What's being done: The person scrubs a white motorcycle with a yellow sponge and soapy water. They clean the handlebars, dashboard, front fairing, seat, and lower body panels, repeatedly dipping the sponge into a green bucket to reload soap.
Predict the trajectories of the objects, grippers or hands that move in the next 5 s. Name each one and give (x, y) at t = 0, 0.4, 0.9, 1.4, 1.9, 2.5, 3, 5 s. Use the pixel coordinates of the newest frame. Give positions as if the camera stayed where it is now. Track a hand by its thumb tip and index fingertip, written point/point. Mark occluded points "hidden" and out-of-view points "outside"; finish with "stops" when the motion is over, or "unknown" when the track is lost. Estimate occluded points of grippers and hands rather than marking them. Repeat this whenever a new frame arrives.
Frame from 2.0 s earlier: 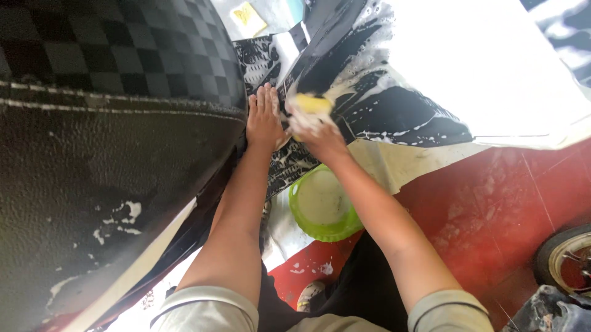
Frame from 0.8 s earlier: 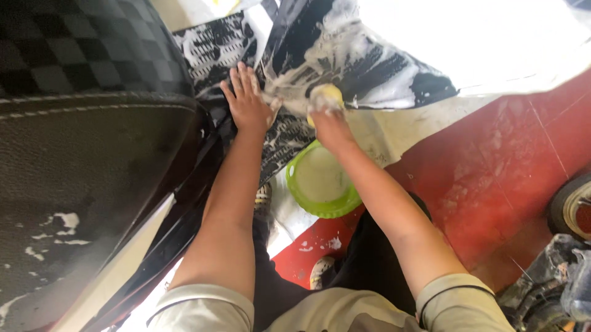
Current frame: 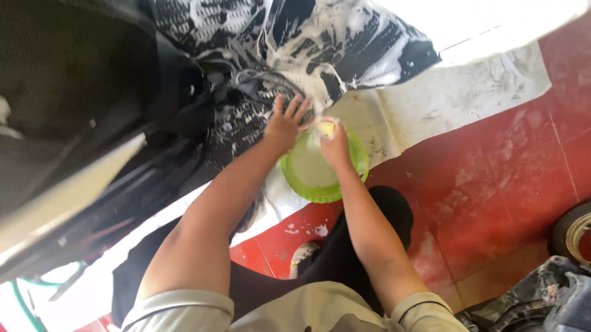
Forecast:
yellow sponge: (326, 128) (317, 160) (307, 176) (308, 150) (328, 120) (309, 55) (293, 72) (222, 83)
left hand: (294, 137)/(309, 117) (276, 145)/(292, 107) (275, 134)/(291, 100) (266, 119)/(290, 97) (285, 165)/(286, 158) (234, 137)/(247, 116) (241, 133)/(249, 113) (248, 148)/(253, 128)
right hand: (321, 137)/(323, 121) (311, 172)/(316, 157) (299, 167)/(306, 167) (300, 160)/(312, 142) (321, 116)/(329, 112) (302, 68)/(317, 58) (280, 86)/(297, 76) (217, 80)/(247, 69)

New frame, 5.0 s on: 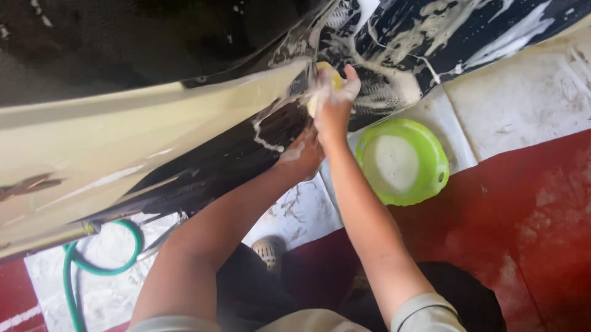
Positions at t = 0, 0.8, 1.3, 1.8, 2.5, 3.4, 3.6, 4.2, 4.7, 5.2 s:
yellow sponge: (325, 85) (293, 103) (310, 104) (323, 88) (380, 130) (309, 151) (323, 149) (333, 152) (353, 151) (303, 161)
left hand: (318, 159)/(325, 140) (302, 125)/(295, 102) (288, 142)/(295, 126) (297, 162)/(306, 150) (306, 157)/(315, 131) (316, 161)/(317, 137) (322, 163)/(323, 135) (311, 155)/(328, 139) (314, 159)/(333, 136) (314, 152)/(326, 135)
right hand: (324, 81)/(349, 74) (238, 124)/(320, 83) (297, 106)/(313, 92) (334, 111)/(342, 83) (369, 129)/(380, 119) (340, 143)/(333, 142) (350, 139)/(341, 138) (372, 145)/(357, 141) (363, 148)/(359, 149) (307, 147)/(303, 146)

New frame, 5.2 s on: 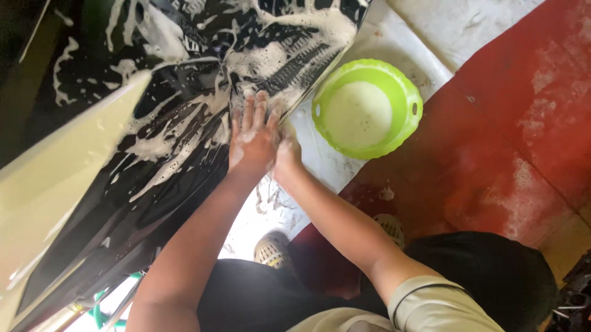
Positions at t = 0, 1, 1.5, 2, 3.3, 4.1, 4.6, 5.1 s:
yellow sponge: (285, 136) (364, 112) (116, 46) (82, 101) (174, 126) (363, 100) (366, 126) (360, 123)
lime green plastic bucket: (367, 109) (367, 109) (367, 109) (367, 109) (367, 109) (367, 109) (361, 119) (357, 119)
left hand: (277, 128)/(275, 104) (255, 120)/(247, 105) (162, 143)/(156, 120) (227, 139)/(237, 127) (229, 140)/(235, 133) (303, 156)/(307, 136) (315, 133)/(311, 130) (307, 147)/(310, 135)
right hand: (278, 122)/(277, 122) (351, 106)/(361, 102) (163, 88)/(118, 41) (104, 117)/(43, 94) (184, 138)/(174, 108) (359, 111)/(358, 94) (355, 143)/(363, 138) (364, 145)/(369, 141)

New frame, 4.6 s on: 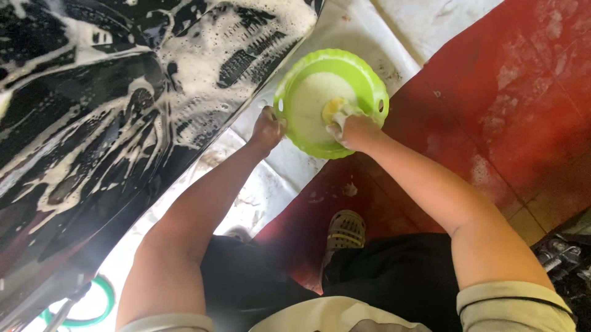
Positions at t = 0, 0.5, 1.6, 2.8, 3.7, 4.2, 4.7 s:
yellow sponge: (336, 111) (331, 107) (289, 113) hidden hidden hidden hidden
lime green plastic bucket: (331, 103) (302, 108) hidden hidden hidden hidden hidden
left hand: (285, 123)/(281, 119) (277, 139)/(279, 126) outside unknown
right hand: (327, 130)/(334, 123) (337, 129)/(343, 124) (287, 114)/(273, 90) unknown

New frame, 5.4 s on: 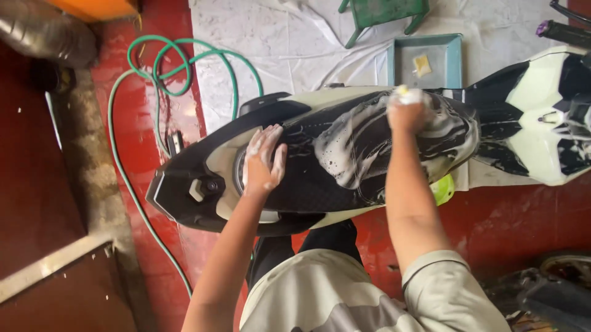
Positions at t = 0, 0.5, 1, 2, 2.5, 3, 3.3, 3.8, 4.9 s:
yellow sponge: (404, 95) (330, 129) (302, 148) (374, 137) (388, 149) (386, 153) (416, 152) (429, 122) (419, 107)
left hand: (284, 145)/(282, 127) (294, 130)/(298, 110) (291, 111)/(306, 107) (317, 150)/(319, 122) (354, 151)/(357, 126) (378, 135)/(388, 111) (378, 132)/(390, 107) (380, 128)/(387, 106) (378, 126)/(381, 98)
right hand: (387, 96)/(403, 89) (324, 145)/(330, 122) (295, 158)/(297, 145) (362, 137)/(377, 131) (375, 147)/(391, 144) (400, 152)/(393, 151) (410, 147)/(419, 146) (423, 122)/(429, 114) (409, 104)/(412, 99)

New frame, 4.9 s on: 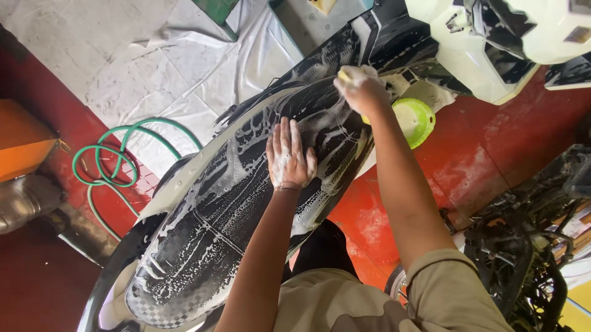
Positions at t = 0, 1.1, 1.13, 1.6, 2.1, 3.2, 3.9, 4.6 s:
yellow sponge: (352, 83) (344, 155) (349, 154) (311, 176) (302, 223) (193, 179) (155, 237) (164, 254)
left hand: (312, 148)/(293, 120) (313, 170)/(308, 143) (312, 173)/(308, 146) (260, 226)/(248, 199) (214, 273)/(196, 259) outside/(79, 323) outside/(83, 305) (101, 312)/(129, 263)
right hand: (337, 88)/(339, 76) (331, 167)/(342, 154) (334, 166)/(347, 154) (308, 197)/(306, 172) (298, 227)/(297, 212) (188, 181)/(181, 161) (152, 239)/(150, 227) (155, 251)/(147, 239)

